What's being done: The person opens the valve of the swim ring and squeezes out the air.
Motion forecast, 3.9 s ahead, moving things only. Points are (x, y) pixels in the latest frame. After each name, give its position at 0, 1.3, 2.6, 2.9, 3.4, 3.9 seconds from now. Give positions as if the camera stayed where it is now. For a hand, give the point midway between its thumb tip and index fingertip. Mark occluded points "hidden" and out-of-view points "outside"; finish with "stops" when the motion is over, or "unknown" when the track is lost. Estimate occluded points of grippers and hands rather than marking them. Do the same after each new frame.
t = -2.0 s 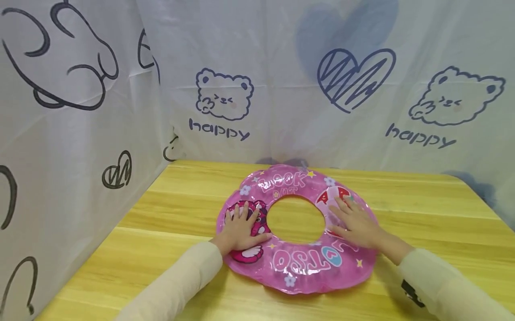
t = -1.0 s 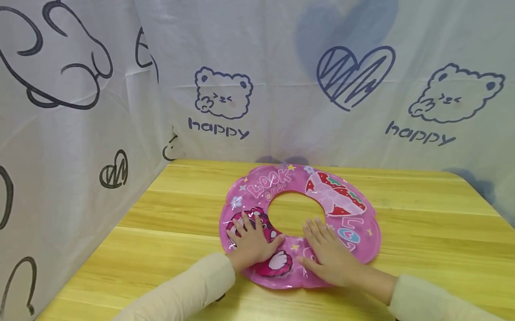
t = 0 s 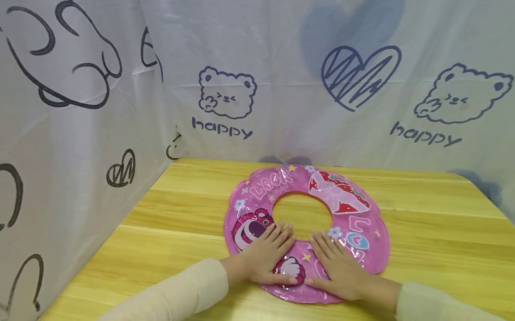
right hand: (303, 252) (311, 256) (316, 256) (318, 254) (323, 247) (325, 246)

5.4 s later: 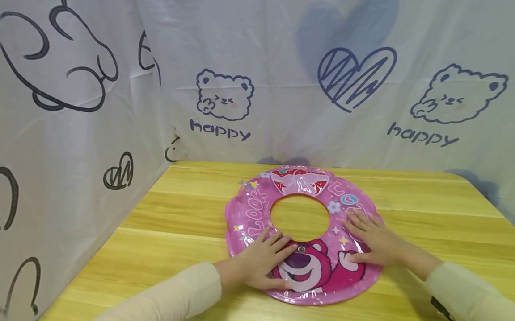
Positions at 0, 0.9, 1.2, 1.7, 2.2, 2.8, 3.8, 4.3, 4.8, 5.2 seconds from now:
right hand: (337, 235) (301, 257) (301, 258) (300, 257) (300, 258) (300, 258) (301, 256) (306, 256) (307, 252) (313, 252)

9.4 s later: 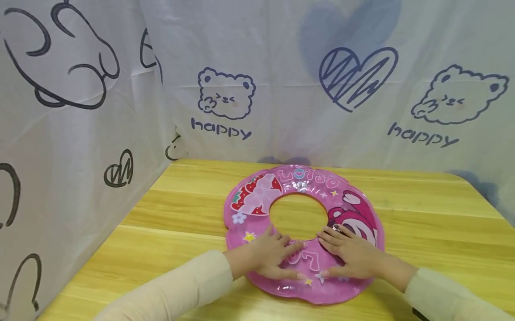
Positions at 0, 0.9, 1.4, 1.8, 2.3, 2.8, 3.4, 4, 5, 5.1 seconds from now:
left hand: (300, 254) (302, 241) (260, 201) (257, 200) (257, 208) (258, 211) (273, 236) (278, 250) (275, 239) (274, 234)
right hand: (314, 251) (329, 237) (314, 244) (299, 250) (295, 252) (295, 255) (295, 255) (294, 255) (312, 262) (316, 262)

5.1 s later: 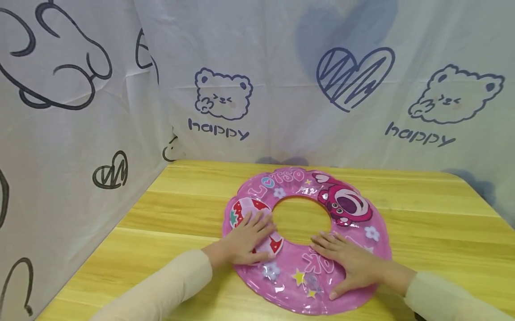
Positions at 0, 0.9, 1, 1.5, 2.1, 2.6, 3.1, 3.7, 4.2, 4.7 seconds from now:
left hand: (272, 234) (266, 214) (266, 214) (266, 217) (269, 222) (272, 232) (283, 243) (285, 251) (287, 252) unknown
right hand: (314, 263) (340, 221) stops

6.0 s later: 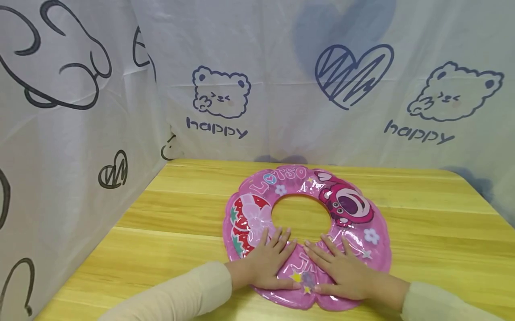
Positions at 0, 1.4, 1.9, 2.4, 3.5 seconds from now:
right hand: (303, 262) (320, 236) (342, 208) unknown

